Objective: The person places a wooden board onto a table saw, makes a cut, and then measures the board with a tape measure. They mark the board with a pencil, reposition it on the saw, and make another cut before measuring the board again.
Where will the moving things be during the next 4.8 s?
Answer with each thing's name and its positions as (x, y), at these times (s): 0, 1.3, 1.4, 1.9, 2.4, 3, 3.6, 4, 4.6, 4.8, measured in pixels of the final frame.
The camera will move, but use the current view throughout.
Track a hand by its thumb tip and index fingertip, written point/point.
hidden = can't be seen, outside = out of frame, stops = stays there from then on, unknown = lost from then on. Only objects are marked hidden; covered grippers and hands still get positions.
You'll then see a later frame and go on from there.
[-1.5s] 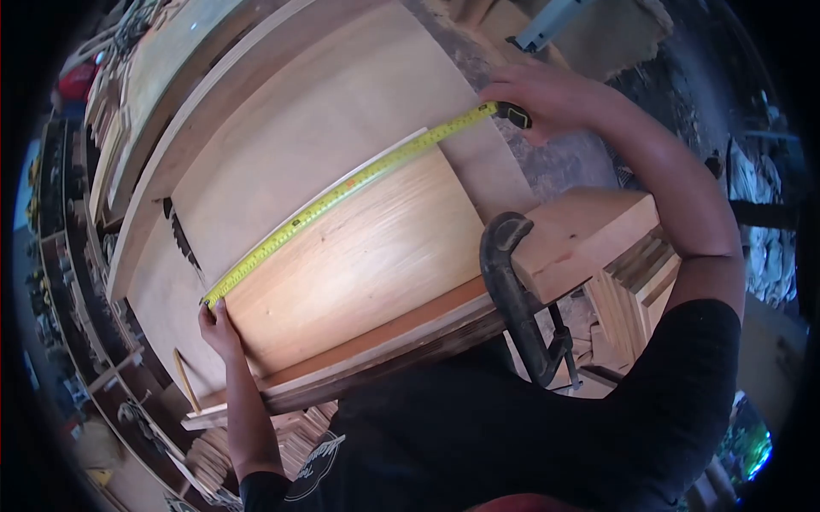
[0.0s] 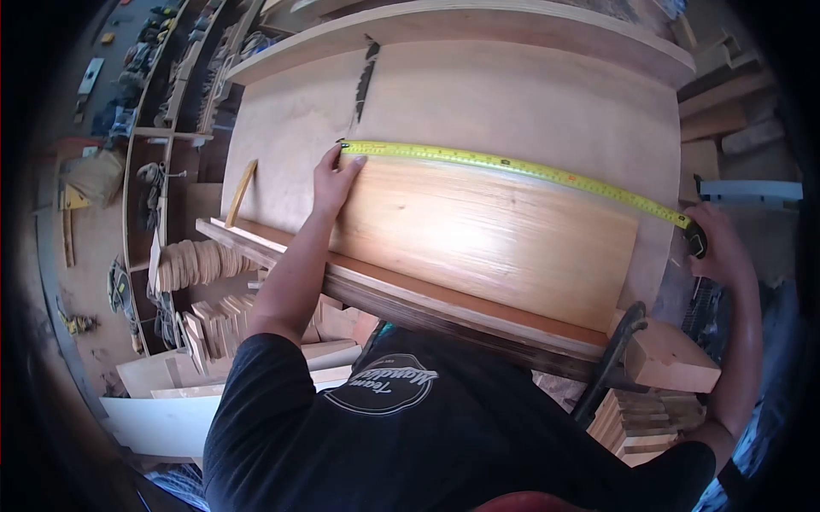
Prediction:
yellow and black tape measure: (694, 238) (684, 233) (685, 233) (691, 257) (391, 273) (256, 173) (249, 173) stops
short yellowish wooden stick: (241, 193) (241, 193) (241, 193) (241, 193) (220, 215) (199, 239) (230, 164) (237, 166) stops
left hand: (361, 155)/(344, 143) (359, 154)/(344, 139) (359, 154)/(344, 139) (267, 164)/(270, 151) (232, 197)/(222, 186) (201, 258)/(195, 247) (223, 183)/(222, 169) (223, 201)/(224, 189) (249, 258)/(246, 246) (240, 246)/(235, 232)
right hand: (695, 256)/(689, 212) (693, 256)/(687, 212) (693, 251)/(685, 210) (698, 243)/(690, 176) (365, 265)/(316, 188) (243, 175)/(235, 155) (254, 257)/(249, 228) (305, 264)/(306, 255) (301, 316)/(297, 307) (323, 353)/(324, 346)

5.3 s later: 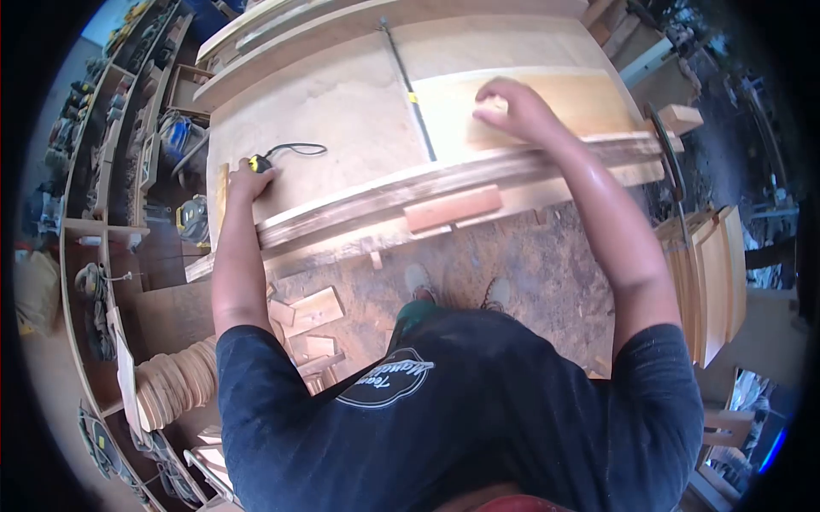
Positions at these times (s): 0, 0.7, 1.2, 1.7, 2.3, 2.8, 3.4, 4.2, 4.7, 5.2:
light wooden board: (538, 108) (529, 105) (529, 64) stops
yellow and black tape measure: (259, 166) (238, 204) (232, 207) (392, 194) (562, 280) (516, 307) (415, 299) (400, 345) (412, 359) (402, 235)
left hand: (275, 169)/(246, 159) (250, 206)/(225, 181) (246, 206)/(221, 184) (410, 231)/(384, 144) (588, 267)/(570, 266) (525, 301)/(512, 301) (439, 285)/(433, 291) (419, 325)/(413, 332) (425, 338)/(422, 345) (418, 165)/(415, 172)
right hand: (479, 116)/(482, 99) (477, 80)/(478, 53) (473, 83)/(472, 48) (464, 134)/(462, 93) (563, 298)/(585, 258) (549, 306)/(550, 298) (517, 168)/(516, 166) (518, 158)/(520, 154) (522, 162)/(524, 155) (646, 150)/(647, 139)

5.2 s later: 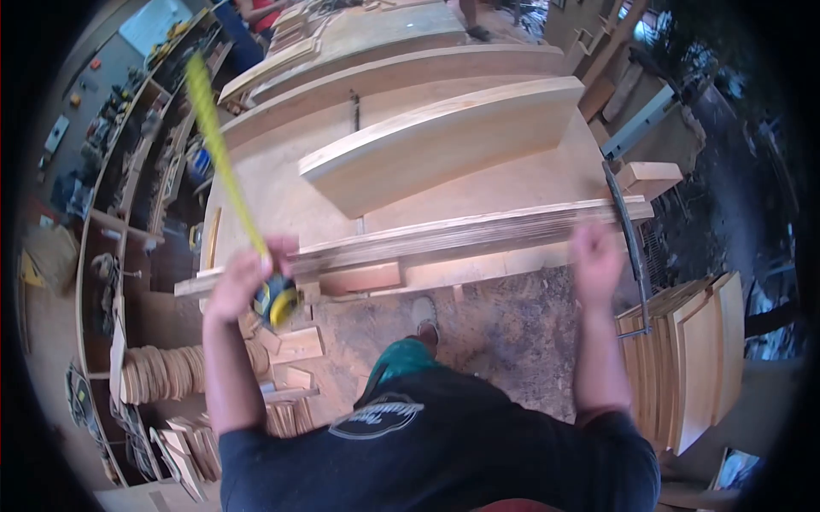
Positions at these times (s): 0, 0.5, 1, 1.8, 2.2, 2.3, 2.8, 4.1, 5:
light wooden board: (448, 143) (448, 143) (428, 170) (444, 236) (435, 194) (425, 181) (438, 187) (407, 189) (413, 191)
yellow and black tape measure: (275, 302) (311, 223) (248, 189) (219, 205) (226, 245) (228, 216) (261, 178) (229, 187) (254, 197)
wooden pencil: hidden (583, 92) (575, 116) (560, 155) (589, 168) hidden hidden hidden hidden
left hand: (277, 256)/(294, 256) (325, 184)/(330, 195) (275, 154)/(277, 168) (254, 176)/(251, 197) (249, 211)/(252, 227) (250, 181)/(251, 199) (303, 157)/(295, 172) (245, 171)/(245, 177) (249, 172)/(248, 180)
right hand: (569, 229)/(576, 214) (560, 94)/(564, 80) (509, 82)/(517, 99) (534, 160)/(549, 166) (544, 162)/(548, 171) (544, 168)/(544, 178) (543, 182)/(546, 189) (584, 148)/(589, 157) (584, 149)/(601, 164)

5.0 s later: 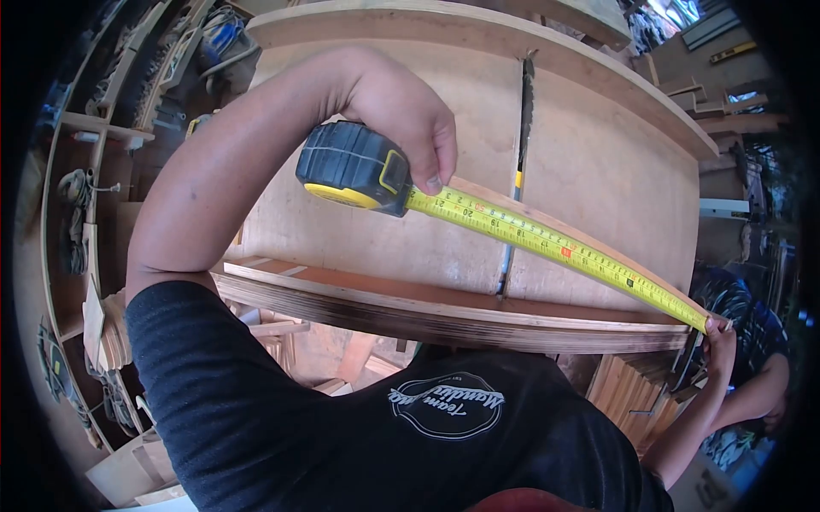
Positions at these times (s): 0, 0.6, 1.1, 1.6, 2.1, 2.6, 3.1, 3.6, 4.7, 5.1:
light wooden board: (564, 237) (571, 240) (571, 240) (554, 271) (572, 183) (576, 214) (580, 218) (580, 218) (582, 214) (581, 234)
yellow and black tape measure: (355, 169) (385, 287) (333, 326) (383, 245) (395, 236) (424, 317) (393, 379) (569, 424) (356, 234) (350, 232)
wooden pencil: hidden hidden hidden (693, 317) hidden hidden hidden (747, 299) (731, 298) (731, 297)
left hand: (433, 193)/(414, 197) (416, 257)/(400, 244) (390, 260)/(370, 275) (422, 185)/(422, 207) (394, 158)/(408, 179) (444, 250)/(449, 262) (495, 303)/(441, 310) (532, 297)/(488, 308) (457, 240)/(433, 259) (453, 239)/(444, 259)
right hand: (710, 315)/(708, 325) (768, 328)/(764, 323) (737, 277)/(718, 292) (687, 315)/(675, 305) (689, 273)/(705, 232) (680, 265)/(694, 250) (780, 322)/(782, 296) (750, 277)/(742, 279) (727, 277)/(721, 277) (727, 273)/(722, 273)

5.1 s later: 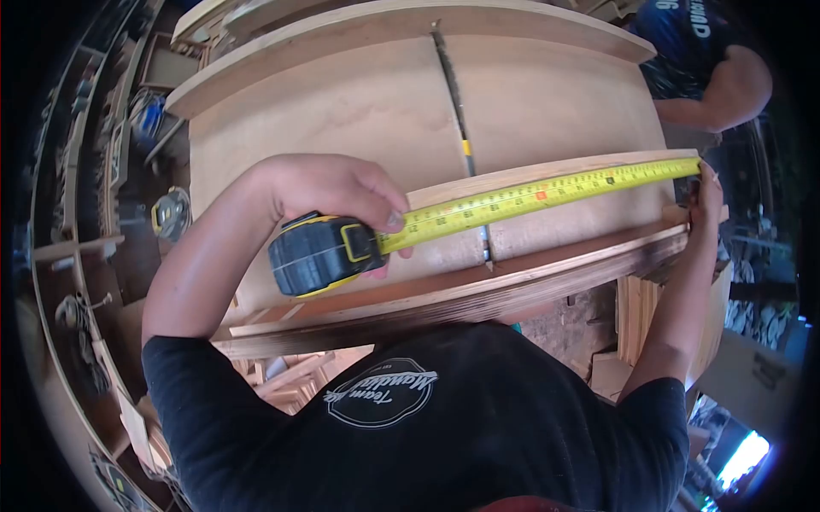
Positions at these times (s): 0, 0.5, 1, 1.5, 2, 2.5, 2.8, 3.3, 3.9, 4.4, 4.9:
light wooden board: (545, 173) (548, 174) (537, 170) (556, 182) (557, 183) (549, 182) (534, 175) (525, 165) (540, 174) stops
yellow and black tape measure: (323, 255) (321, 248) (308, 245) (325, 252) (324, 253) (316, 251) (320, 237) (313, 242) (313, 247) (321, 245) (321, 242)
wooden pencil: (714, 180) (714, 178) (714, 176) (714, 178) (718, 177) (716, 175) (716, 175) (715, 176) hidden hidden (629, 204)
left hand: (400, 229)/(404, 249) (398, 226)/(404, 248) (399, 215)/(398, 237) (397, 221)/(404, 245) (396, 224)/(405, 244) (396, 220)/(401, 241) (394, 215)/(400, 236) (391, 215)/(399, 232) (399, 219)/(408, 242) (397, 222)/(404, 238) (399, 223)/(409, 244)
right hand: (702, 158)/(697, 160) (703, 159)/(698, 157) (702, 154)/(696, 159) (704, 158)/(698, 160) (704, 160)/(699, 159) (704, 157)/(697, 160) (713, 164)/(704, 172) (701, 152)/(696, 163) (702, 156)/(697, 162) (742, 185)/(739, 175) (684, 166)/(616, 181)

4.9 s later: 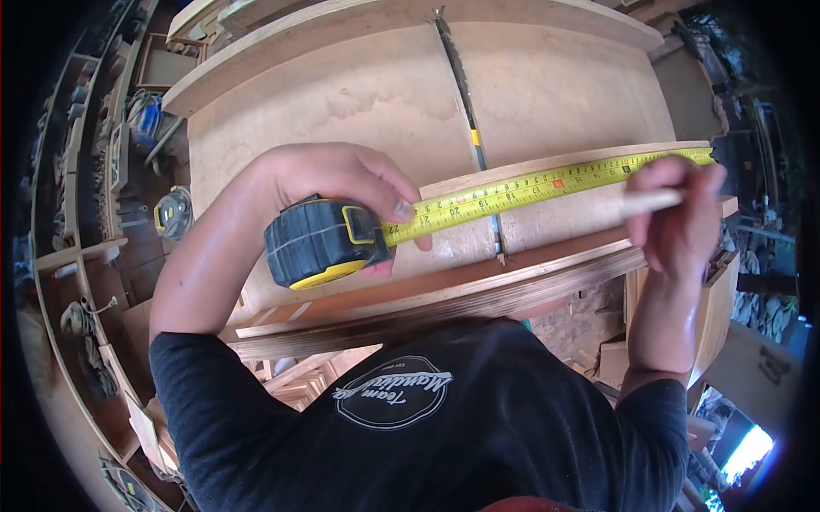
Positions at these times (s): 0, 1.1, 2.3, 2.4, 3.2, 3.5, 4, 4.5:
light wooden board: (557, 164) (493, 165) (501, 170) (486, 174) stops
wooden pencil: (653, 201) (527, 167) (467, 73) (493, 121) (526, 143) stops
left hand: (409, 221)/(420, 242) (409, 216)/(417, 235) (413, 220)/(417, 242) (411, 219)/(417, 239) (410, 218)/(416, 232) stops
right hand: (709, 163)/(640, 175) (458, 192)/(465, 181) (518, 63)/(454, 67) (513, 68)/(448, 69) (450, 193)/(457, 186) (441, 190)/(461, 184) (449, 193)/(455, 187) (448, 190)/(455, 185)

